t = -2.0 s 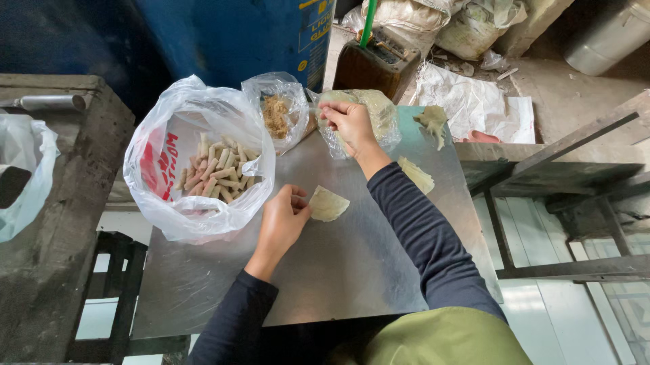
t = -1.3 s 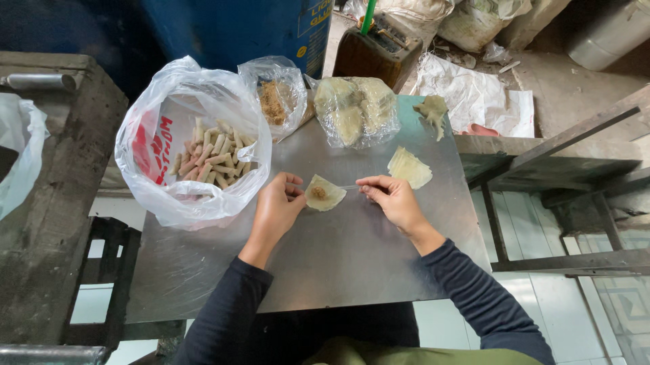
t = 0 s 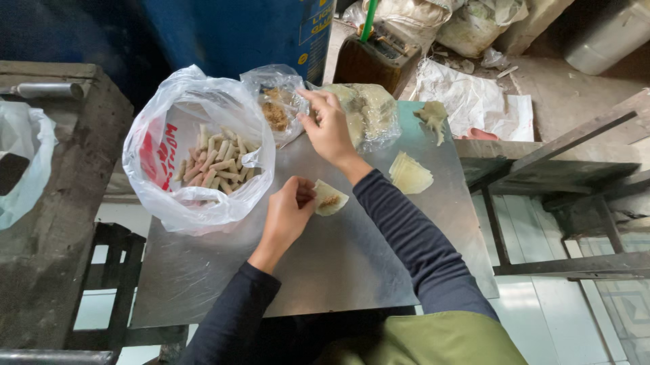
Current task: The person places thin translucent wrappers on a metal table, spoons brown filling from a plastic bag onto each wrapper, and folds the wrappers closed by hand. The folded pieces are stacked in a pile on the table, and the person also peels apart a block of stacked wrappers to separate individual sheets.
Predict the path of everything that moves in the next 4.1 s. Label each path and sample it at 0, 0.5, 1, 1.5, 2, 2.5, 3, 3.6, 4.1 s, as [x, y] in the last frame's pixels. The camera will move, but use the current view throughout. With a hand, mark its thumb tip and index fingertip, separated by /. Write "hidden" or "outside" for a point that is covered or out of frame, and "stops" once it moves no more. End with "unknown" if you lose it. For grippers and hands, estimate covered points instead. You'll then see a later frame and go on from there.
clear plastic spoon: [287, 103] [275, 116] stops
thin pale wrapper: [329, 199] [328, 200] [322, 198] [321, 193] [320, 194] [318, 192] [318, 190] [317, 172] [263, 141]
left hand: [314, 200]/[310, 187] [316, 203]/[311, 194] [323, 217]/[317, 211] [316, 195]/[312, 192] [312, 202]/[312, 201] [313, 202]/[311, 199] [312, 195]/[309, 195] [305, 151]/[300, 151] [265, 145]/[258, 149]
right hand: [300, 116]/[299, 91] [347, 205]/[354, 197] [333, 211]/[329, 197] [323, 198]/[321, 192] [325, 204]/[329, 197] [326, 205]/[328, 195] [326, 199]/[329, 190] [326, 150]/[331, 151] [406, 184]/[408, 176]

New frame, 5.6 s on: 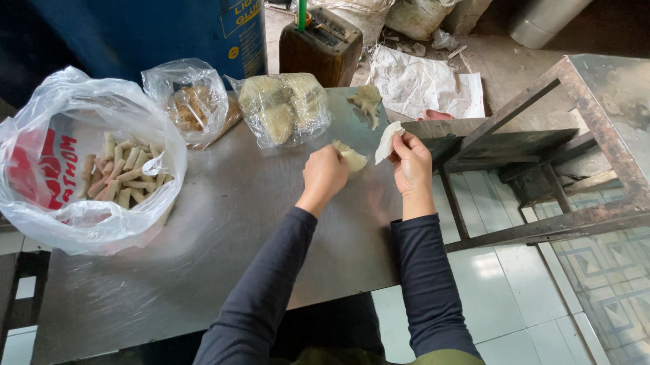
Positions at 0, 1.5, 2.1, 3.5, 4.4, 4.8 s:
small stack of wrappers: [351, 158] [335, 155] [343, 156] [349, 171] stops
ragged pale wrapper: hidden hidden hidden [305, 148] [261, 171] [261, 173]
thin fan-shaped wrapper: [388, 142] [313, 203] stops
left hand: [341, 159]/[338, 158] [326, 158]/[324, 158] [325, 157]/[324, 156] [299, 143]/[296, 129] [249, 176]/[245, 167] [253, 179]/[245, 169]
right hand: [396, 134]/[392, 131] [345, 167]/[346, 164] [360, 152]/[359, 151] [328, 143]/[318, 141] [265, 140]/[267, 128] [218, 122]/[213, 119]

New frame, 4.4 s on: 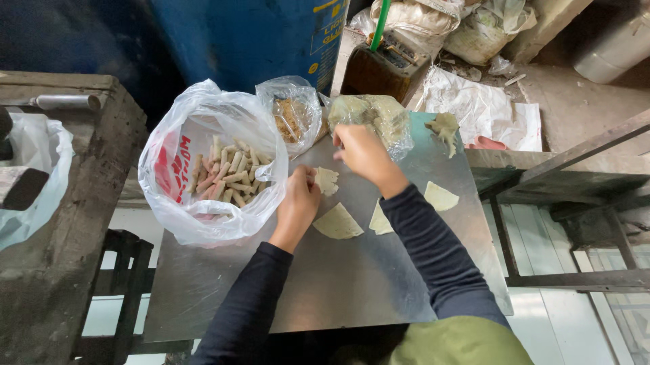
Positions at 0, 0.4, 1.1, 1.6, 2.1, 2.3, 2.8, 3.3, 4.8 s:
clear plastic spoon: [287, 126] hidden hidden [284, 103] [294, 105] [296, 106] [317, 108] [347, 167] [288, 126]
ragged pale wrapper: [325, 180] [325, 182] [325, 184] [324, 184] [324, 185] [324, 185] [331, 192] stops
left hand: [314, 184]/[311, 175] [316, 187]/[310, 177] [316, 188]/[311, 178] [315, 189]/[311, 178] [314, 188]/[309, 178] [313, 188]/[308, 177] [323, 194]/[322, 180] [311, 190]/[307, 177] [323, 192]/[318, 181]
right hand: [333, 152]/[337, 141] [292, 130]/[287, 127] [290, 128]/[286, 123] [273, 96]/[275, 92] [293, 81]/[290, 80] [298, 84]/[295, 87] [334, 89]/[326, 93] [374, 156]/[366, 158] [340, 177]/[342, 173]

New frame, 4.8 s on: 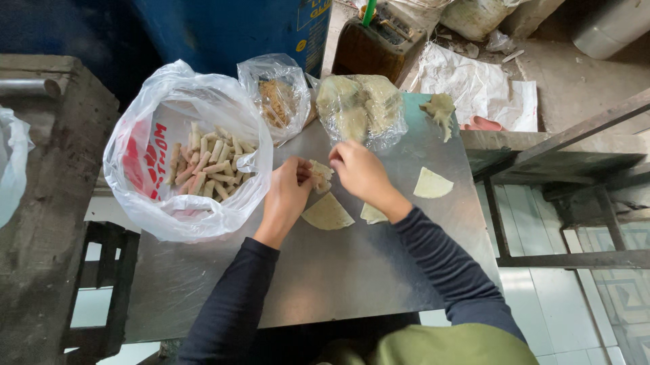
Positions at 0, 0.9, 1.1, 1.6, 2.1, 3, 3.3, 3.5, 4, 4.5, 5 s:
clear plastic spoon: [274, 112] [274, 112] [274, 112] [274, 112] [274, 112] [274, 112] [274, 112] [274, 112] [267, 107] [273, 103] [275, 98]
ragged pale wrapper: [320, 176] [313, 171] [311, 168] [311, 168] [309, 170] [310, 163] [311, 150] [316, 150] hidden hidden hidden
left hand: [313, 179]/[308, 167] [308, 179]/[307, 177] [311, 180]/[306, 176] [306, 176]/[305, 178] [307, 178]/[303, 172] [304, 157]/[291, 153] [305, 146]/[304, 145] [316, 146]/[313, 144] [198, 157]/[177, 140] [312, 215]/[298, 205] [317, 212]/[305, 207]
right hand: [331, 162]/[332, 158] [325, 188]/[317, 178] [318, 174]/[314, 168] [320, 179]/[320, 172] [317, 176]/[316, 168] [312, 155]/[319, 151] [311, 123]/[317, 120] [319, 111]/[322, 106] [276, 124]/[275, 122] [286, 116]/[283, 110] [287, 101]/[289, 99]

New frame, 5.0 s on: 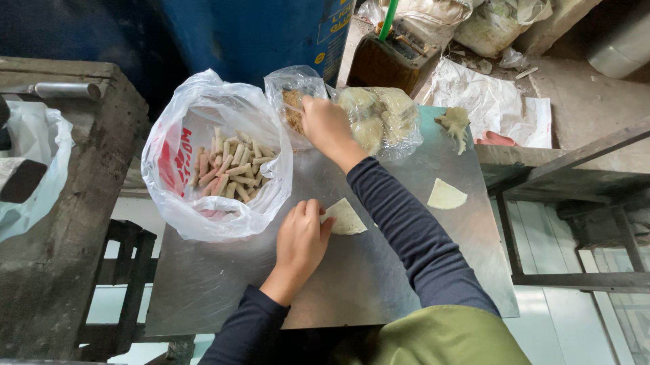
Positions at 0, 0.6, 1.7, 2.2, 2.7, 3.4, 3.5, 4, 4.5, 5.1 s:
clear plastic spoon: [295, 107] [292, 92] [318, 107] [363, 202] [358, 219] [304, 117] [292, 124] stops
left hand: [331, 219]/[319, 213] [323, 217]/[320, 202] [320, 217]/[311, 211] [321, 217]/[313, 211] [322, 224]/[317, 217] [329, 216]/[325, 211] [330, 219]/[326, 213] [334, 226]/[331, 223] stops
right hand: [305, 110]/[307, 109] [286, 71]/[281, 72] [341, 96]/[331, 98] [396, 194]/[385, 195] [381, 220]/[373, 221] [320, 125]/[308, 114] [313, 136]/[302, 106] [357, 229]/[365, 219] [362, 221]/[367, 218] [360, 222]/[366, 218]

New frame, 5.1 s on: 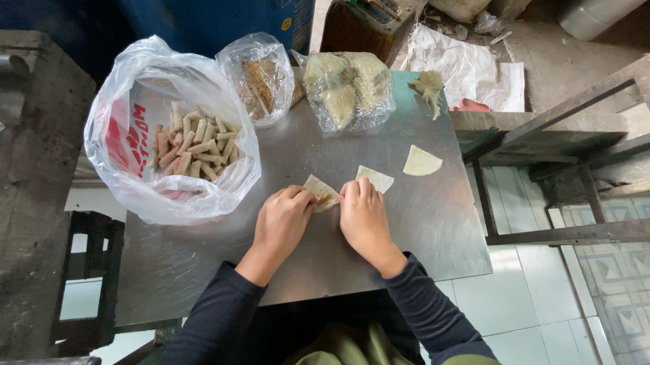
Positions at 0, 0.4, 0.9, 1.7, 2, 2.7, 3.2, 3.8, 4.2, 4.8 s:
thin fan-shaped wrapper: [321, 195] [315, 192] [314, 191] [312, 188] [311, 189] [314, 185] [310, 164] [187, 126] hidden hidden
thin fan-shaped wrapper: [375, 180] [375, 180] [375, 180] [375, 180] [375, 180] [375, 180] [375, 180] [375, 180] [375, 180] [321, 194]
left hand: [314, 203]/[310, 202] [314, 213]/[309, 204] [305, 204]/[307, 201] [305, 201]/[304, 203] [304, 192]/[303, 190] [309, 192]/[308, 189] [294, 151]/[294, 143] [196, 130]/[172, 130] [306, 193]/[299, 190] [315, 196]/[306, 192]
right hand: [338, 197]/[344, 193] [327, 210]/[320, 196] [323, 217]/[316, 200] [317, 197]/[320, 192] [318, 192]/[321, 187] [322, 192]/[322, 185] [311, 144]/[321, 140] [317, 179]/[321, 176] [266, 109]/[262, 104] [239, 40]/[242, 37]

